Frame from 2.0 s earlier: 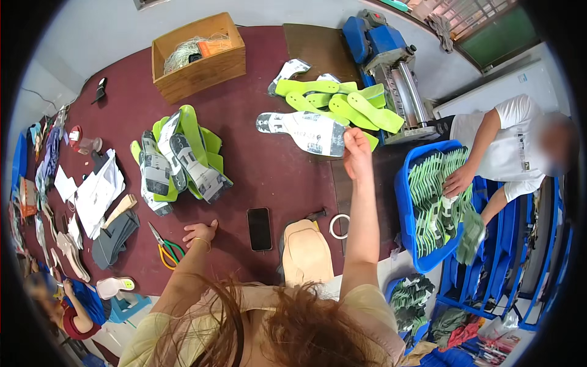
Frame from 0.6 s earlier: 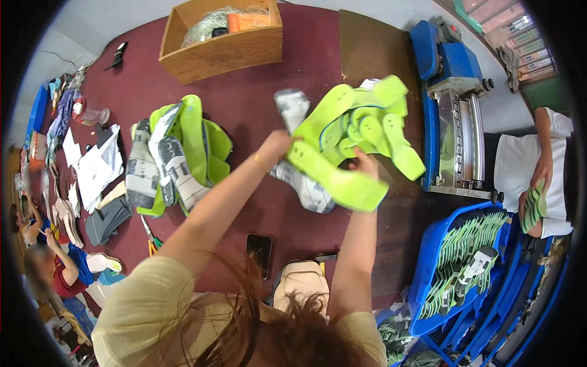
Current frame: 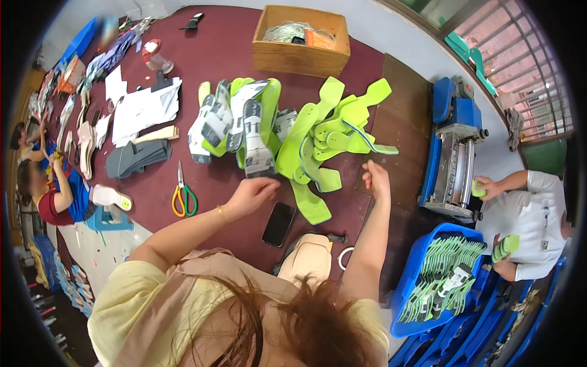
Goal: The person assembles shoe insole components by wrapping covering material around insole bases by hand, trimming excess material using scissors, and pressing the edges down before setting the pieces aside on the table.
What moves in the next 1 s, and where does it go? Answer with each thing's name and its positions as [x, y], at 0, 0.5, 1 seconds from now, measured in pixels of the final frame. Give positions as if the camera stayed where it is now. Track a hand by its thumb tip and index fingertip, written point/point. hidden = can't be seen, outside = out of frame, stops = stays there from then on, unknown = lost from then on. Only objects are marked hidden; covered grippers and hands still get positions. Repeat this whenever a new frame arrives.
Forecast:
left hand: [275, 188]/[276, 186] [196, 230]/[196, 226] [165, 217]/[154, 212]
right hand: [370, 161]/[364, 168] [329, 173]/[318, 173] [281, 258]/[277, 264]

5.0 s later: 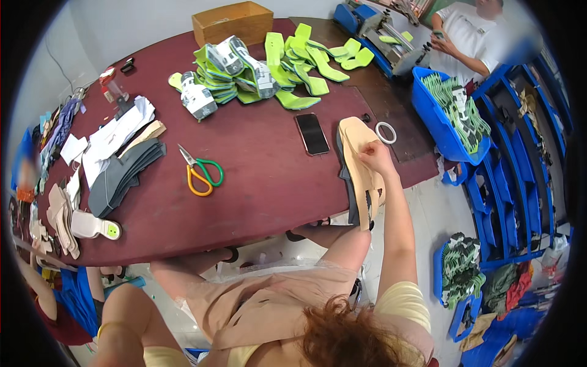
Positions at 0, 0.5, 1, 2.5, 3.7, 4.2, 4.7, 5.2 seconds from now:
beige covering piece: [361, 156] [360, 147] [453, 172] [247, 184] [237, 198] [237, 198] [237, 198] [240, 186]
lime green insole base with printed underside: hidden hidden hidden hidden [302, 188] [331, 214] [386, 184] [322, 195]
clear backing film: hidden hidden hidden hidden [293, 203] [250, 175] hidden hidden
right hand: [358, 157]/[363, 152] [362, 157]/[364, 156] [466, 178]/[464, 164] [259, 74]/[269, 63] [321, 183]/[326, 150] [364, 202]/[324, 169] [409, 180]/[375, 162] [332, 226]/[316, 222]

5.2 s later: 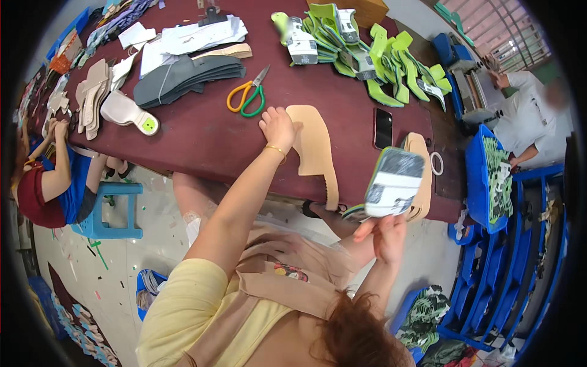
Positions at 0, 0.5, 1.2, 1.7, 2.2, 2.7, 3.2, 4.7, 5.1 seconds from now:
beige covering piece: [312, 142] [348, 145] [355, 148] [353, 147] [360, 159] [355, 174] [355, 175] [330, 158] [344, 172]
lime green insole base with printed underside: [393, 186] [345, 191] [346, 188] [346, 184] [332, 180] [328, 191] [327, 191] [348, 175] [356, 197]
left hand: [299, 123]/[280, 115] [324, 152]/[340, 144] [320, 160]/[344, 156] [317, 159]/[341, 158] [319, 144]/[332, 141] [314, 145]/[328, 146] [316, 145]/[328, 146] [340, 203]/[341, 174] [339, 203]/[339, 187]
right hand: [391, 215]/[373, 206] [351, 223]/[342, 215] [352, 217]/[343, 210] [351, 211]/[342, 206] [367, 202]/[373, 183] [342, 198]/[333, 189] [350, 208]/[336, 193] [348, 205]/[348, 182] [372, 205]/[359, 183]

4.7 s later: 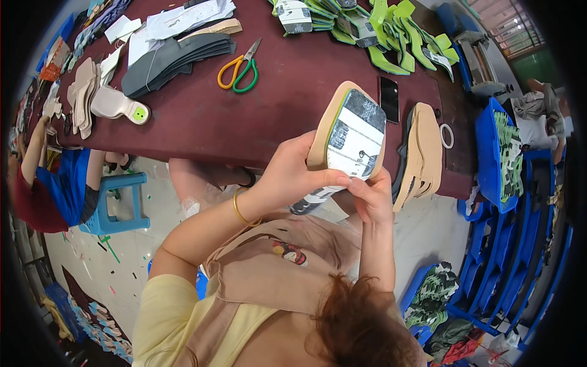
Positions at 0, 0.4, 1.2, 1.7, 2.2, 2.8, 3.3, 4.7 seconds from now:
beige covering piece: [327, 128] [344, 144] [365, 149] [370, 155] [359, 138] [357, 169] [353, 145] [449, 196]
lime green insole base with printed underside: [349, 147] [359, 171] [374, 178] [381, 179] [374, 168] [353, 202] [358, 177] [355, 220]
left hand: [342, 179]/[341, 147] [340, 180]/[340, 161] [344, 165]/[347, 156] [294, 112]/[293, 125] [351, 193]/[362, 168] [331, 137]/[361, 157] [330, 125]/[362, 150] [350, 177]/[355, 164]
right hand: [350, 181]/[350, 155] [377, 180]/[363, 156] [396, 187]/[383, 158] [404, 187]/[391, 157] [364, 201]/[370, 175] [355, 218]/[357, 194] [359, 207]/[358, 179] [445, 203]/[441, 193]

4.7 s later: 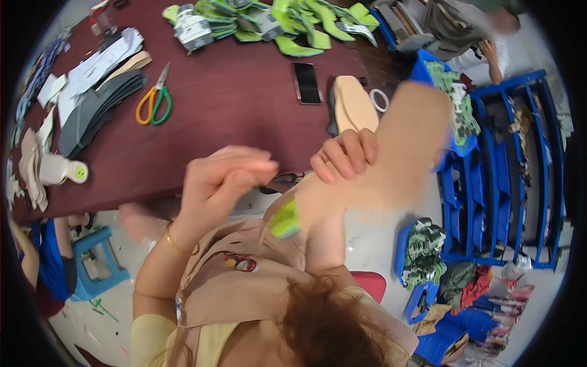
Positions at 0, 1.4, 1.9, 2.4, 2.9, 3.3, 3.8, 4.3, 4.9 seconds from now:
beige covering piece: [385, 165] [244, 147] [247, 153] [222, 158] [215, 163] [224, 164] [228, 171] [222, 137] [156, 130]
lime green insole base with printed underside: [288, 218] [256, 146] [259, 154] [241, 163] [238, 167] [248, 169] [251, 174] [216, 145] [176, 147]
left hand: [264, 179]/[268, 163] [256, 161]/[253, 146] [263, 182]/[262, 158] [250, 153]/[261, 138] [240, 152]/[256, 133] [250, 158]/[262, 137] [257, 173]/[264, 148] [220, 165]/[230, 179] [191, 151]/[194, 143]
right hand: [383, 174]/[374, 165] [265, 161]/[264, 144] [272, 160]/[268, 144] [259, 169]/[251, 153] [302, 171]/[279, 168] [259, 187]/[255, 178] [274, 169]/[264, 172] [240, 169]/[241, 150] [220, 166]/[218, 145]

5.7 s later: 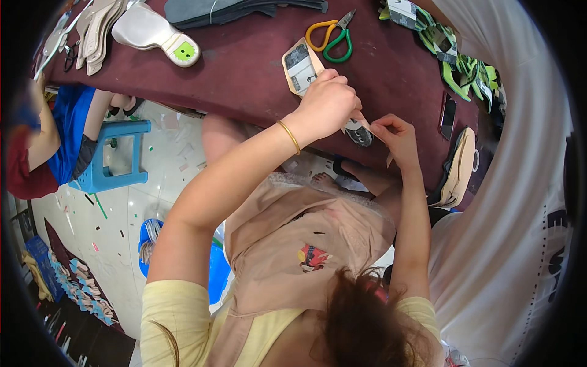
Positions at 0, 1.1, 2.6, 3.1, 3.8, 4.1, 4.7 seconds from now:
right hand: [371, 128]/[372, 127] [370, 130]/[372, 129] [349, 131]/[357, 123] [349, 130]/[358, 125] [351, 131]/[360, 127] [352, 131]/[361, 127] [354, 138]/[362, 127]

